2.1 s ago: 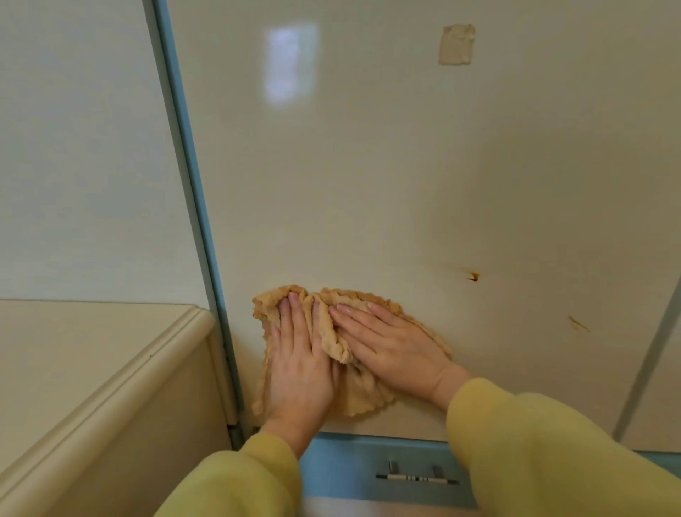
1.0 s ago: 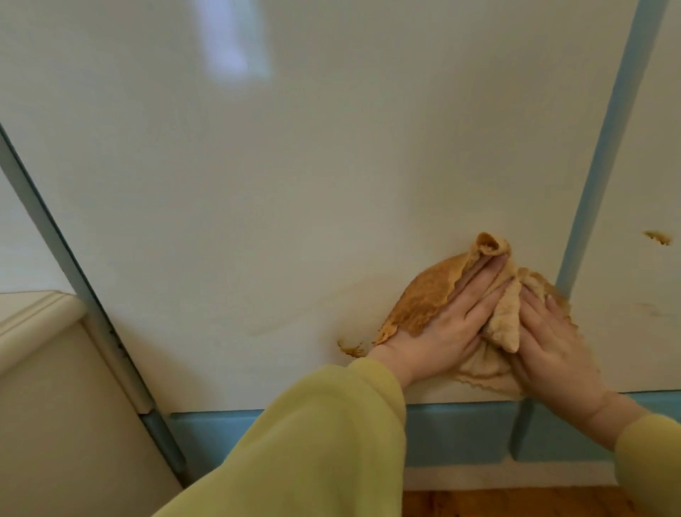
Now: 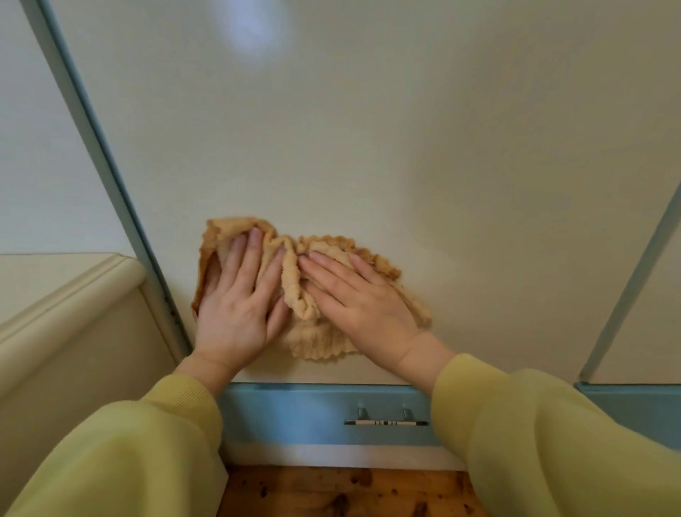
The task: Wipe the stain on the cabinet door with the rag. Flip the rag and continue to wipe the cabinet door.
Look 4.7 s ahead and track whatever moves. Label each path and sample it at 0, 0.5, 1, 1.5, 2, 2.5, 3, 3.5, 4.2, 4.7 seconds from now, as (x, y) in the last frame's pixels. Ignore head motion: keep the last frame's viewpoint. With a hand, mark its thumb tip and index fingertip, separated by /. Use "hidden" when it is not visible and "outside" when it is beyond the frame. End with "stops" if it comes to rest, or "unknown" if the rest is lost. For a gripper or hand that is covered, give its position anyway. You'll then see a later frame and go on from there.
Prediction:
tan ribbed rag: (298, 288) (274, 331) (396, 360) (520, 378) (619, 416) (670, 486) (529, 421) (584, 489) (538, 468) (564, 496)
left hand: (290, 287)/(280, 237) (283, 326)/(214, 311) (375, 370)/(318, 352) (472, 377)/(420, 345) (616, 434)/(542, 360) (550, 416)/(536, 382) (434, 369)/(433, 360) (473, 441)/(406, 411) (400, 411)/(379, 394) (388, 393)/(377, 369)
right hand: (327, 280)/(304, 263) (287, 320)/(271, 316) (412, 346)/(382, 339) (557, 364)/(501, 347) (635, 386)/(587, 369) outside (660, 386)/(648, 386) outside outside outside

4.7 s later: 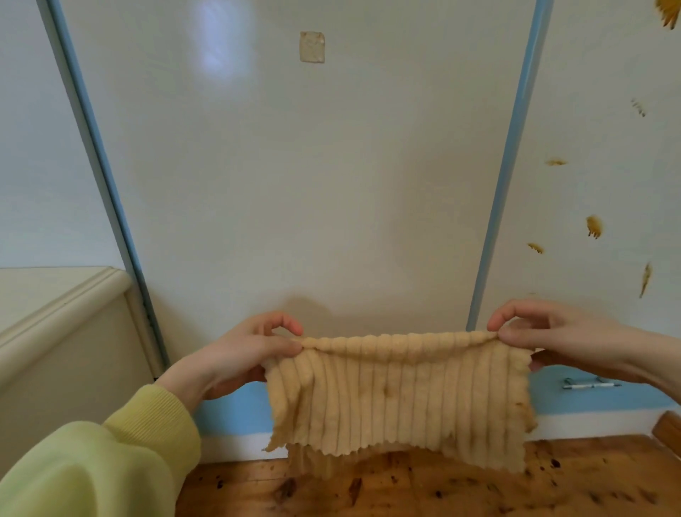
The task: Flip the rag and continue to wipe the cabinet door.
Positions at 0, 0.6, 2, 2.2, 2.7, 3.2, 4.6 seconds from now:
tan ribbed rag: (401, 397) (387, 399) (420, 341) (405, 334) (399, 342) (394, 338) (391, 391)
left hand: (309, 351)/(305, 340) (317, 361)/(314, 383) (311, 300)/(322, 318) (299, 280)/(308, 282) (292, 287)/(270, 301) (288, 300)/(283, 302) (388, 323)/(399, 318)
right hand: (501, 346)/(485, 339) (483, 344)/(473, 368) (498, 279)/(503, 296) (526, 267)/(511, 277) (507, 286)/(512, 295) (511, 284)/(511, 293) (412, 273)/(411, 287)

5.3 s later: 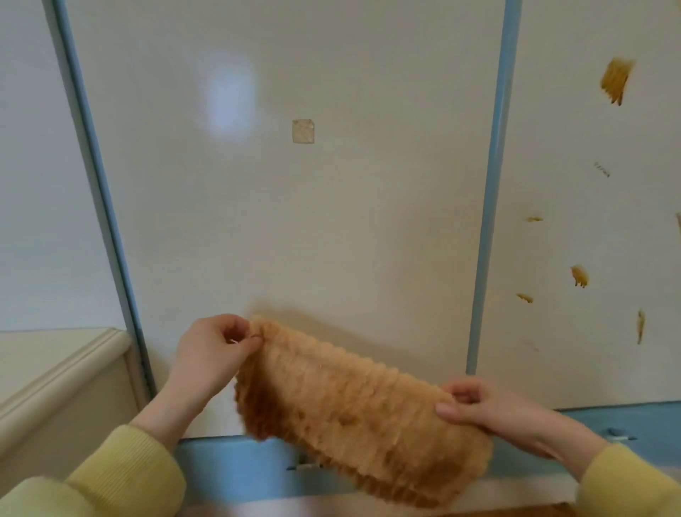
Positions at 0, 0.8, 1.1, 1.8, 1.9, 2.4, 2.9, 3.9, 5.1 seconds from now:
tan ribbed rag: (360, 416) (372, 251) (388, 240) outside outside outside (246, 81) (426, 7) (280, 422)
left hand: (265, 339)/(259, 342) (335, 218)/(317, 173) (379, 226)/(381, 188) outside outside outside (246, 105)/(216, 55) (424, 19)/outside (260, 440)/(265, 418)
right hand: (425, 410)/(423, 410) (428, 233)/(436, 232) (398, 234)/(418, 210) outside outside outside (231, 76)/(224, 26) outside (296, 418)/(277, 401)

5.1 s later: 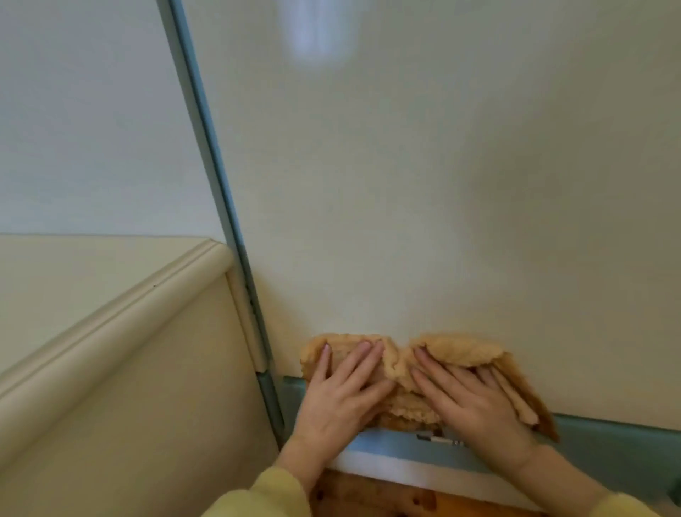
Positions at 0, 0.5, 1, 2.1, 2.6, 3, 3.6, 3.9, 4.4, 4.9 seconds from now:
tan ribbed rag: (413, 382) (370, 161) outside hidden hidden hidden hidden hidden hidden hidden
left hand: (383, 396)/(389, 371) (347, 171)/(305, 150) outside unknown
right hand: (438, 382)/(412, 356) (360, 146)/(337, 101) unknown

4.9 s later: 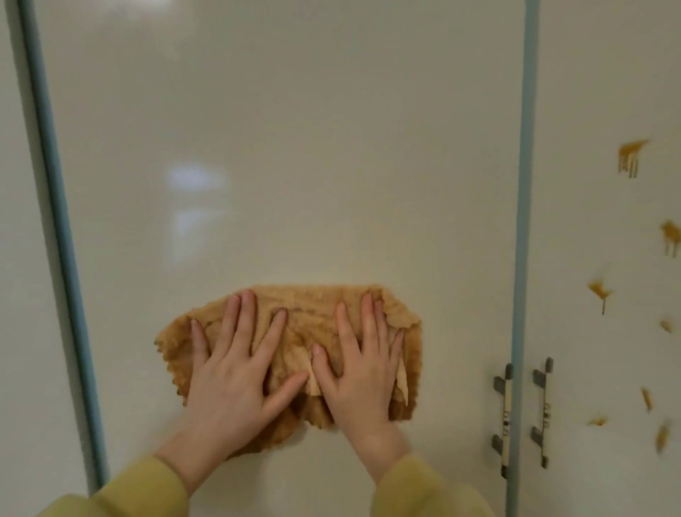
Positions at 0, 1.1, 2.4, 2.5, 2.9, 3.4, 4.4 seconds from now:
tan ribbed rag: (296, 360) (387, 221) (612, 324) (625, 311) outside outside outside
left hand: (304, 363)/(277, 302) (273, 180)/(278, 163) (551, 191)/(447, 258) (581, 217)/(465, 260) outside/(567, 209) outside/(608, 214) outside/(662, 189)
right hand: (317, 339)/(341, 299) (474, 133)/(468, 104) outside outside outside outside outside

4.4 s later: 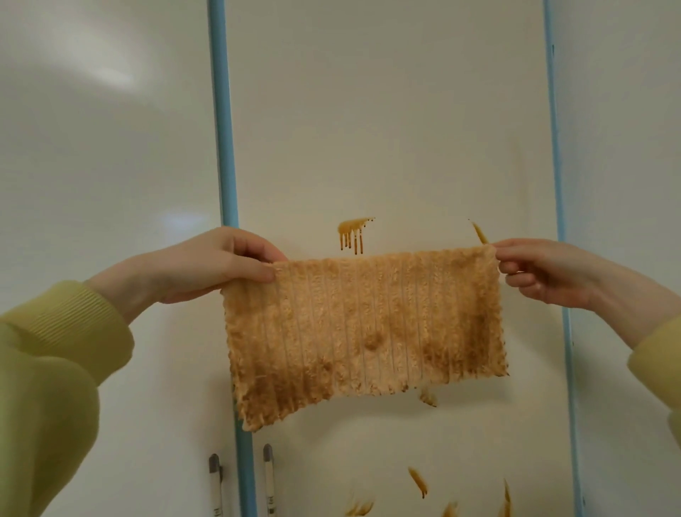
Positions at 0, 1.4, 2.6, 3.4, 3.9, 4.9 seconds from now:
tan ribbed rag: (365, 328) (404, 217) (324, 266) (490, 282) (421, 327) (344, 381)
left hand: (291, 282)/(295, 280) (392, 217)/(374, 171) (327, 271)/(312, 220) (483, 287)/(474, 242) (419, 327)/(417, 283) (348, 389)/(336, 337)
right hand: (490, 255)/(487, 255) (431, 184)/(461, 153) (334, 240)/(345, 197) (502, 265)/(516, 232) (434, 308)/(449, 271) (359, 362)/(363, 323)

